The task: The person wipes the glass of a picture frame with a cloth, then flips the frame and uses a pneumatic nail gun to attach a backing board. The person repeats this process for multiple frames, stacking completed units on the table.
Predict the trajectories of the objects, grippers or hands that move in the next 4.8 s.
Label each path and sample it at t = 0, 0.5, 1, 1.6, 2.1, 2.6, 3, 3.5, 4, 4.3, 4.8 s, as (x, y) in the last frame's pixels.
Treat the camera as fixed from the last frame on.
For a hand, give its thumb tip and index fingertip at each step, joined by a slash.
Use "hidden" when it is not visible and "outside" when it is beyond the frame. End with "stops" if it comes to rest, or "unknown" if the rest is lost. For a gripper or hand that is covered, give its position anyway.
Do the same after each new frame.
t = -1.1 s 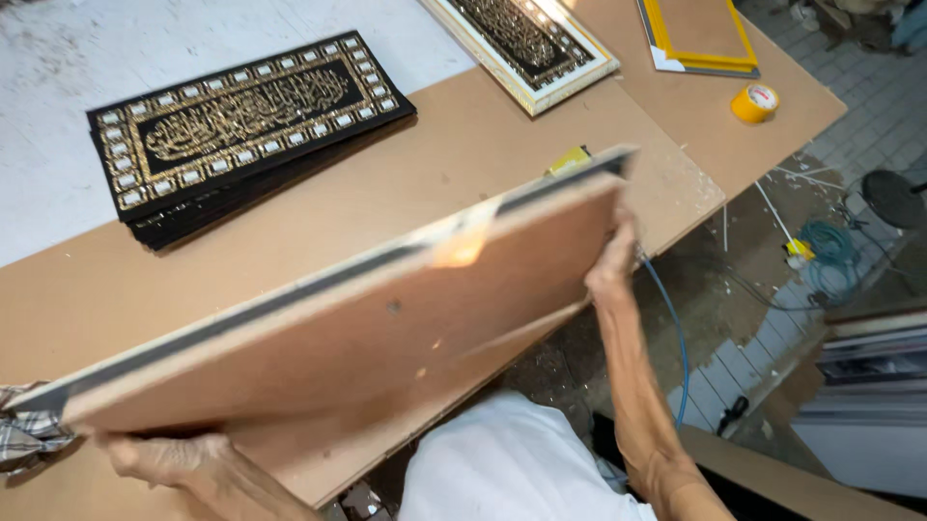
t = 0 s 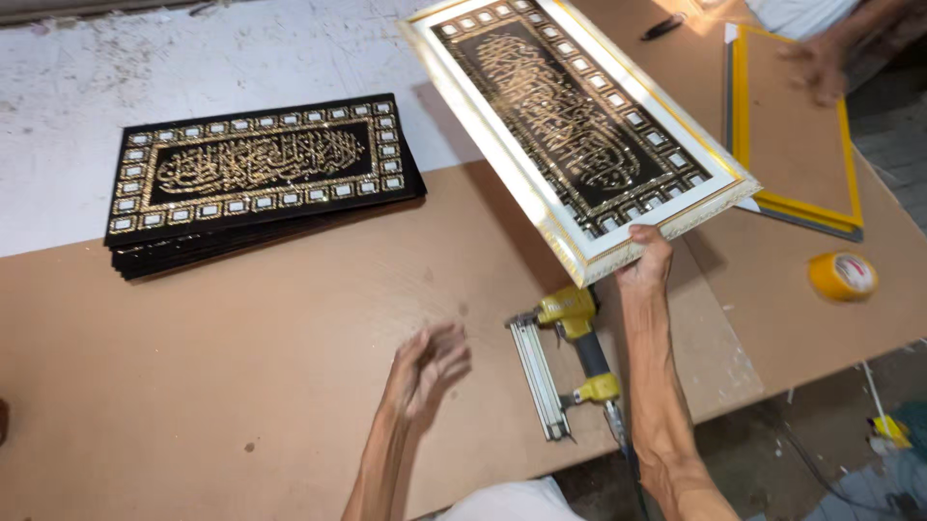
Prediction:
white and gold framed calligraphy picture: (572, 127) (585, 96) (572, 105) (565, 95) stops
grey-backed picture frame with glass: hidden hidden hidden hidden hidden hidden (145, 326) (347, 376) (300, 389) stops
plaid cloth: outside outside outside outside outside outside outside outside (50, 348) (292, 365) (417, 344)
left hand: (420, 330)/(448, 324) (326, 472)/(366, 442) (305, 486)/(339, 453) outside unknown
right hand: (639, 230)/(635, 221) (617, 165)/(620, 162) (605, 185)/(607, 198) (387, 173)/(390, 135) unknown

